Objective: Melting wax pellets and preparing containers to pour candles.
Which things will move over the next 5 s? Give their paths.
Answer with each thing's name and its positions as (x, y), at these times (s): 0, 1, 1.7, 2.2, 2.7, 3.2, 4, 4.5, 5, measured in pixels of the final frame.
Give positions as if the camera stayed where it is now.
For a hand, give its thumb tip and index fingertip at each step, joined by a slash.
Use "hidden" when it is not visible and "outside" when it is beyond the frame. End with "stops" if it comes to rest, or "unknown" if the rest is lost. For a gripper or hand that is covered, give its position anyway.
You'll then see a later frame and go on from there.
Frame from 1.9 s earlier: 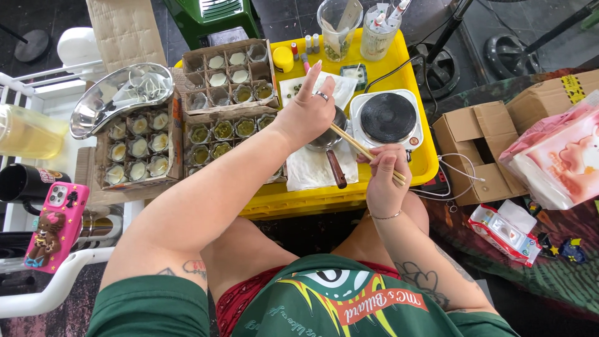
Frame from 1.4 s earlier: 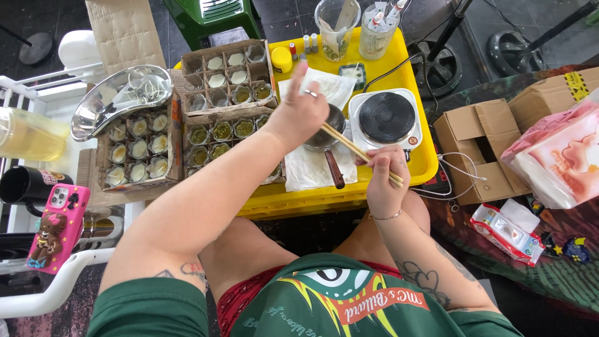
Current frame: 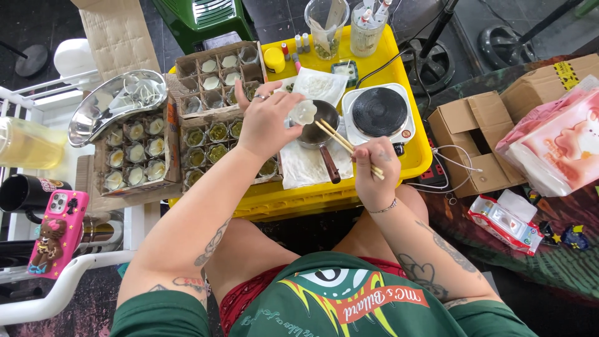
wooden chopsticks: (349, 148) (346, 172) (353, 170) (358, 165) (349, 154) (331, 147) (334, 161) (341, 152) (333, 161)
small glass jar with white wax residue: (302, 113) (394, 102) (390, 112) stops
left hand: (300, 126)/(302, 104) (388, 122)/(391, 95) (382, 126)/(389, 84) (311, 166)/(294, 143) (331, 211)/(326, 193) (331, 213)/(322, 201) (328, 216)/(325, 200) stops
right hand: (359, 146)/(357, 154) (337, 186)/(342, 180) (347, 182)/(350, 181) (366, 169)/(368, 170) (354, 146)/(357, 155) (325, 146)/(331, 146) (336, 152)/(339, 159) (335, 152)/(337, 147) (328, 155)/(329, 154)

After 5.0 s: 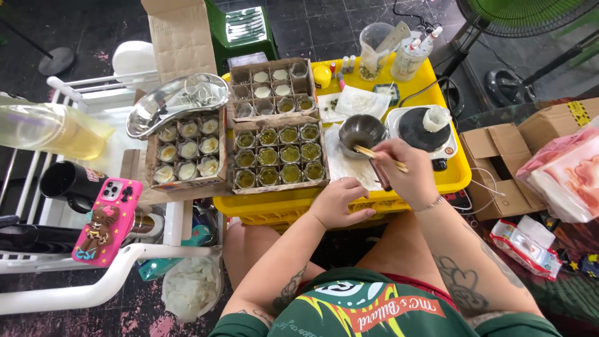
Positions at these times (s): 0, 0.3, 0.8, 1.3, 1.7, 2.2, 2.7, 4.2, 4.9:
wooden chopsticks: (381, 158) (381, 159) (382, 149) (386, 149) (388, 160) (393, 159) (393, 163) (410, 161) (422, 174)
small glass jar of yellow wax: (285, 106) (285, 106) (285, 106) (285, 106) (285, 106) hidden hidden (343, 164) (338, 167)
left hand: (371, 213)/(365, 198) (371, 214)/(365, 200) (373, 215)/(366, 200) (370, 201)/(364, 191) (289, 117)/(272, 105) (290, 115)/(269, 102) (288, 118)/(270, 98) (341, 181)/(331, 153) (346, 177)/(329, 163)
right hand: (377, 151)/(377, 151) (377, 151)/(377, 153) (376, 143)/(378, 145) (386, 138)/(386, 144) (389, 161)/(389, 163) (397, 159)/(394, 163) (399, 163)/(396, 166) (425, 167)/(418, 168) (457, 181)/(440, 174)

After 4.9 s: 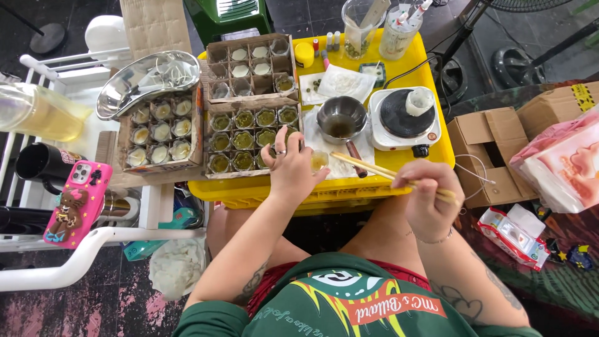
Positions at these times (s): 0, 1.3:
wooden chopsticks: (393, 175) (339, 168)
right hand: (427, 184)/(414, 174) (329, 165)/(337, 166)

